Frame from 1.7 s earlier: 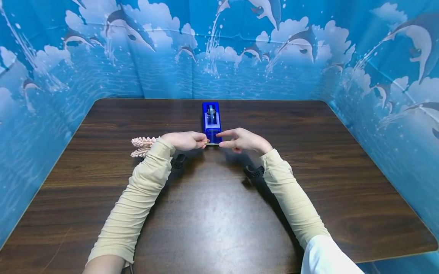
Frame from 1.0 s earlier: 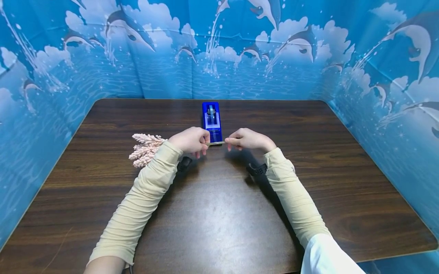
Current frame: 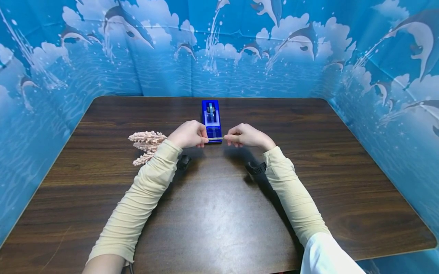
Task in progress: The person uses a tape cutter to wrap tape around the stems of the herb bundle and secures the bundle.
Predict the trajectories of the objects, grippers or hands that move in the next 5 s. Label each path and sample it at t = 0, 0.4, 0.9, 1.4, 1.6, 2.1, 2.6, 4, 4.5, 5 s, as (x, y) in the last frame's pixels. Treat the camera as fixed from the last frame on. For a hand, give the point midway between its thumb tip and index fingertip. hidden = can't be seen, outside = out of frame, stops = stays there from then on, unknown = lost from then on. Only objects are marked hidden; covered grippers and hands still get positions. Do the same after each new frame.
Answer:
pink herb bundle: (158, 145) (159, 142) (161, 140) (160, 140) (161, 139) (161, 136) stops
left hand: (201, 142) (202, 139) (202, 139) (199, 138) (198, 136) (198, 134) (200, 135) (197, 132) stops
right hand: (222, 141) (222, 140) (222, 139) (222, 138) (220, 137) (221, 137) (222, 135) (222, 130) (220, 131) (218, 131)

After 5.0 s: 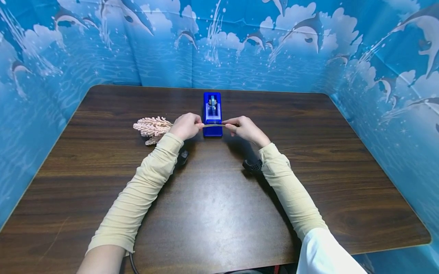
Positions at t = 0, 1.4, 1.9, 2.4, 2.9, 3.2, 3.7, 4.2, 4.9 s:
pink herb bundle: (163, 128) (167, 127) (165, 128) (164, 130) (166, 127) (165, 128) (165, 131) (164, 137) (154, 132)

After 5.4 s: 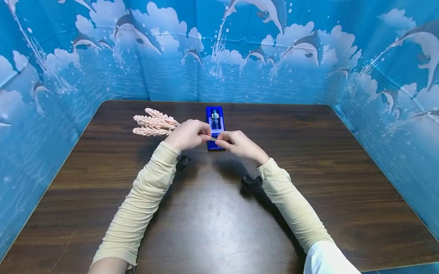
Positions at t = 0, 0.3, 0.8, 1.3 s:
pink herb bundle: (168, 126) (183, 110) (188, 94) (182, 102)
left hand: (204, 136) (205, 130) (197, 127) (184, 128)
right hand: (212, 144) (214, 136) (198, 141) (182, 155)

